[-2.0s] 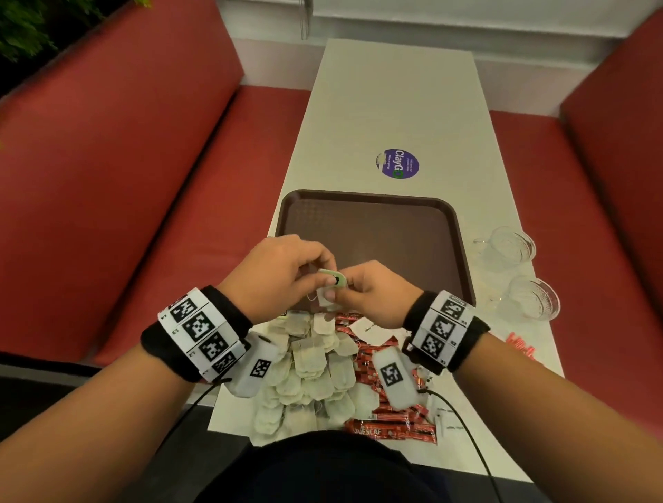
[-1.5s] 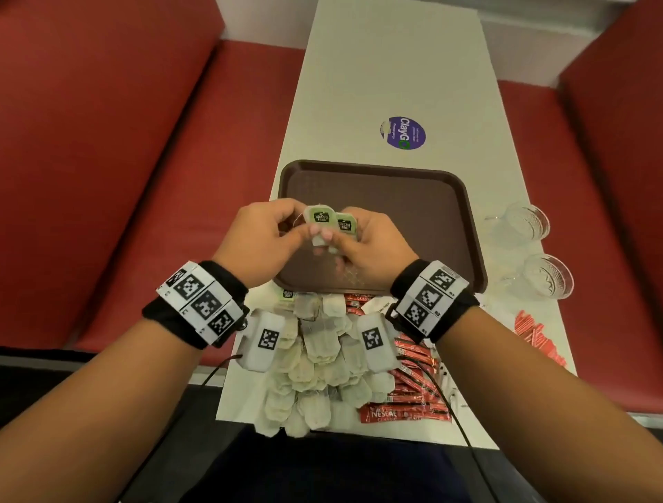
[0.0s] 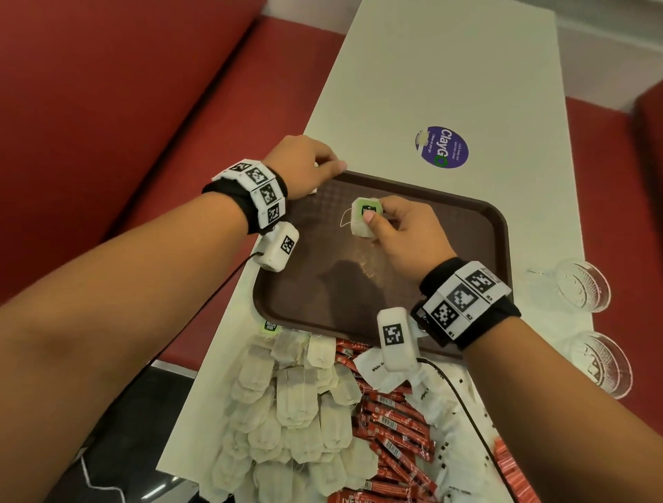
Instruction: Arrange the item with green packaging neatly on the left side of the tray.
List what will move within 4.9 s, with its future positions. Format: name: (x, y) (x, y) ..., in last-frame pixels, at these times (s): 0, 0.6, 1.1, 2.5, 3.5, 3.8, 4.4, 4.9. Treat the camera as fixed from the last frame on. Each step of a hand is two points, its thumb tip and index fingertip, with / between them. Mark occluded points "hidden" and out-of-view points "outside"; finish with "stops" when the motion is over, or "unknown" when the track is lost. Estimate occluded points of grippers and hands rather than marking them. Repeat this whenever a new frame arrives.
green-tagged tea bag: (365, 217) (306, 182) stops
green-tagged tea bag: hidden hidden hidden (294, 347) (302, 261) (310, 251) (319, 233) (301, 193)
green-tagged tea bag: hidden hidden hidden (314, 345) (337, 261) (345, 248) (345, 241) (363, 223)
left hand: (344, 162)/(334, 172) (300, 190)/(293, 189) (305, 181)/(300, 173) (291, 345)/(289, 341) (286, 267)/(287, 265) (302, 269)/(302, 262) (312, 235)/(314, 230) (296, 184)/(291, 180)
right hand: (367, 210)/(359, 209) (349, 301)/(350, 286) (361, 338)/(351, 336) (322, 343)/(311, 341) (310, 262)/(302, 265) (319, 250)/(316, 248) (316, 240)/(316, 242) (360, 226)/(362, 229)

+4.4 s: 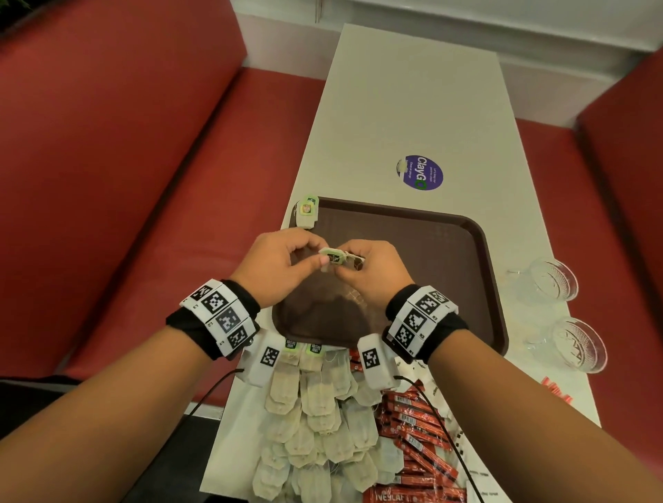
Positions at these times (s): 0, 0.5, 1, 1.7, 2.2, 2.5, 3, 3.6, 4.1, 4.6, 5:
green-tagged tea bag: (331, 256) (303, 223) (307, 227) hidden hidden hidden hidden hidden hidden hidden hidden
green-tagged tea bag: (354, 260) (366, 244) (367, 251) (356, 237) (305, 233) stops
green-tagged tea bag: hidden hidden hidden hidden hidden hidden hidden hidden (329, 372) (330, 367) (334, 313)
green-tagged tea bag: hidden hidden hidden hidden (340, 369) (340, 369) (338, 373) (342, 359) (359, 339) (360, 318) (356, 301)
left hand: (326, 258)/(328, 254) (299, 216)/(294, 212) (324, 212)/(297, 215) (357, 232)/(349, 230) (305, 229)/(302, 225) (302, 221)/(299, 217) (314, 229)/(300, 213) (315, 368)/(312, 359) (329, 398)/(324, 364) (324, 373)/(321, 367) (329, 304)/(330, 307)
right hand: (329, 262)/(329, 264) (363, 247)/(365, 249) (364, 256)/(365, 254) (351, 235)/(353, 236) (339, 298)/(342, 279) (341, 363)/(336, 348) (340, 375)/(324, 357) (353, 350)/(355, 351) (364, 325)/(350, 334) (357, 326)/(350, 321) (343, 312)/(339, 309)

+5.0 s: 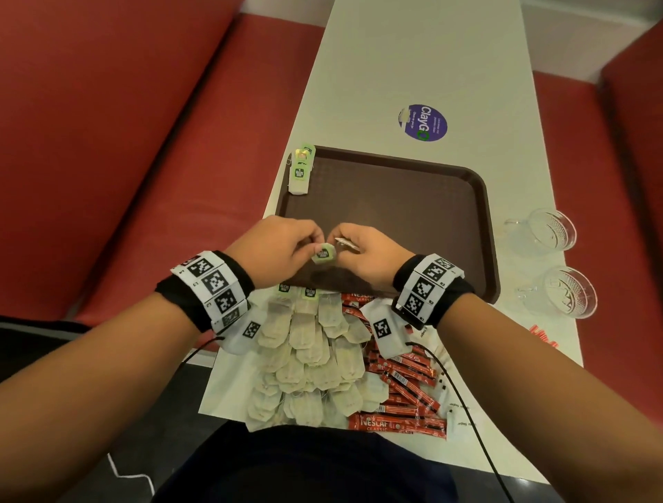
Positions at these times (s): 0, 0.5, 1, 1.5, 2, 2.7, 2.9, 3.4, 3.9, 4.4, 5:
green-tagged tea bag: (324, 254) (315, 208) (302, 185) (302, 192) hidden hidden hidden hidden hidden hidden hidden
green-tagged tea bag: (347, 244) (344, 218) (343, 217) (339, 215) (327, 194) (297, 191) (300, 200) (300, 207) (300, 216) (300, 216) hidden
green-tagged tea bag: hidden hidden hidden hidden hidden hidden hidden hidden (275, 332) (286, 300) (308, 253)
green-tagged tea bag: hidden hidden (330, 309) (330, 309) (330, 309) (330, 309) (330, 309) (330, 309) (327, 313) (330, 288) (332, 257)
left hand: (319, 245)/(320, 248) (309, 208)/(306, 206) (295, 180)/(287, 169) (317, 179)/(294, 164) (324, 190)/(324, 188) (299, 177)/(285, 168) (316, 191)/(291, 179) (316, 214)/(304, 212) (282, 349)/(281, 323) (285, 279)/(286, 287) (311, 230)/(312, 235)
right hand: (334, 255)/(330, 252) (329, 226)/(330, 221) (335, 220)/(337, 224) (337, 215)/(340, 218) (328, 201)/(333, 203) (356, 292)/(348, 287) (358, 289)/(347, 288) (345, 299)/(339, 285) (336, 315)/(324, 311) (328, 280)/(333, 286) (316, 258)/(321, 260)

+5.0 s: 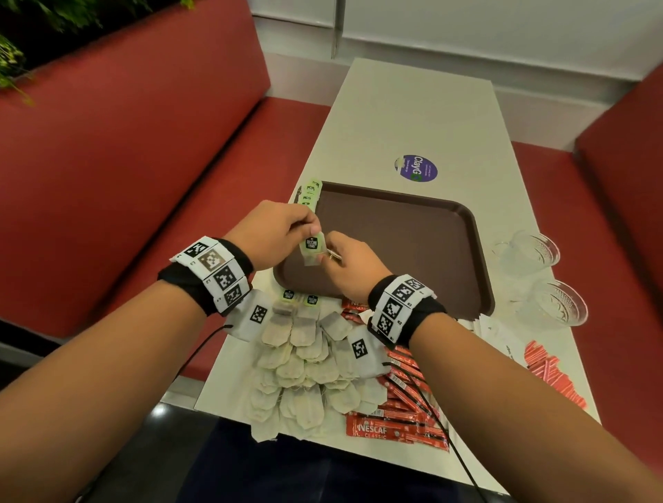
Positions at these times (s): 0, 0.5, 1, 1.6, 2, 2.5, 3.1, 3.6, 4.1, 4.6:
green-tagged tea bag: (312, 248) (300, 225) (302, 223) hidden hidden hidden hidden hidden hidden hidden
green-tagged tea bag: (334, 254) (342, 232) (346, 237) (337, 233) (304, 227) (302, 230) (301, 233) stops
green-tagged tea bag: (336, 326) (336, 326) (336, 326) (336, 326) (336, 326) (336, 327) (334, 327) (339, 299) (341, 300) (343, 302)
left hand: (316, 227)/(316, 232) (299, 219)/(296, 217) (307, 224)/(299, 212) (337, 224)/(336, 224) (303, 216)/(304, 215) (309, 216)/(299, 213) (314, 265)/(305, 262) (265, 434)/(280, 379) (290, 383)/(299, 347) (304, 339)/(302, 338)
right hand: (319, 255)/(323, 257) (336, 236)/(339, 233) (339, 238)/(341, 239) (329, 234)/(335, 236) (328, 280)/(328, 272) (344, 342)/(325, 319) (345, 331)/(345, 333) (336, 306)/(335, 310) (341, 300)/(348, 308) (332, 314)/(333, 306)

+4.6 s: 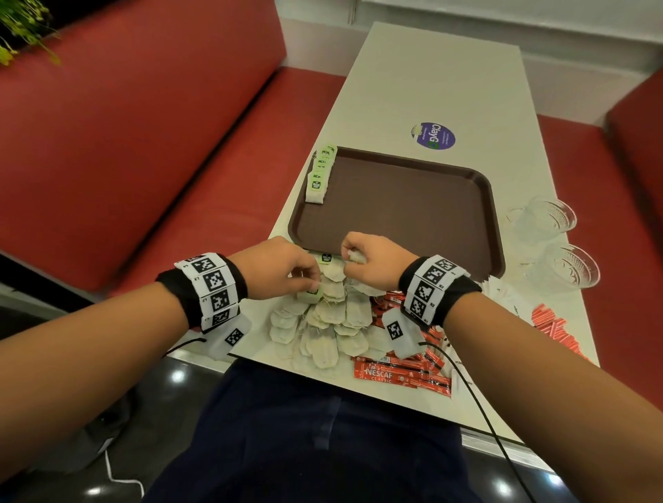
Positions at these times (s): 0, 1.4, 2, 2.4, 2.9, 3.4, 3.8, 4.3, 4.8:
green-tagged tea bag: (307, 294) (315, 197) (315, 199) hidden hidden hidden hidden hidden hidden
green-tagged tea bag: (355, 256) (355, 211) (354, 206) (347, 195) (313, 200) stops
green-tagged tea bag: hidden (292, 248) (292, 248) (292, 248) (292, 248) (292, 248) (292, 248) (293, 251) (328, 232)
green-tagged tea bag: (333, 271) (333, 271) (333, 271) (333, 271) (335, 271) (338, 272) (342, 257) (351, 238) (351, 231)
left hand: (317, 288)/(315, 287) (315, 194)/(305, 184) (340, 181)/(315, 181) (347, 195)/(345, 192) (312, 194)/(309, 189) (334, 194)/(305, 189) (329, 195)/(313, 196) (286, 253)/(289, 250) (318, 252)/(317, 247)
right hand: (344, 267)/(345, 260) (351, 217)/(350, 220) (350, 210)/(350, 211) (343, 208)/(346, 207) (340, 273)/(318, 252) (341, 267)/(340, 260) (344, 258)/(351, 254) (357, 243)/(364, 243) (329, 233)/(344, 246)

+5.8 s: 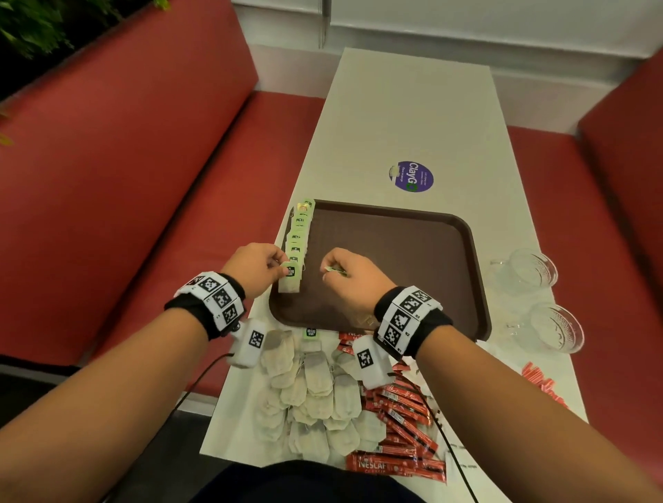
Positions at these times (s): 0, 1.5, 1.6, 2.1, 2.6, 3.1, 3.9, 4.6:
green-tagged tea bag: (336, 270) (293, 272) (286, 277) (291, 279) (291, 281) (291, 284) hidden hidden
green-tagged tea bag: (311, 339) (311, 339) (311, 339) (311, 339) (311, 339) (322, 340) (327, 312) (291, 289)
green-tagged tea bag: hidden (353, 365) (353, 365) (362, 357) (350, 341) (354, 326) (351, 305) (357, 288)
left hand: (287, 270)/(286, 268) (291, 264)/(289, 261) (283, 272)/(281, 266) (290, 272)/(280, 258) (307, 294)/(306, 282) (310, 349)/(298, 347) (328, 300)/(327, 289) (289, 278)/(290, 281)
right hand: (326, 273)/(323, 272) (340, 327)/(341, 307) (350, 352)/(350, 332) (362, 374)/(355, 363) (350, 342)/(354, 346) (353, 332)/(362, 332) (328, 304)/(335, 313) (349, 293)/(355, 285)

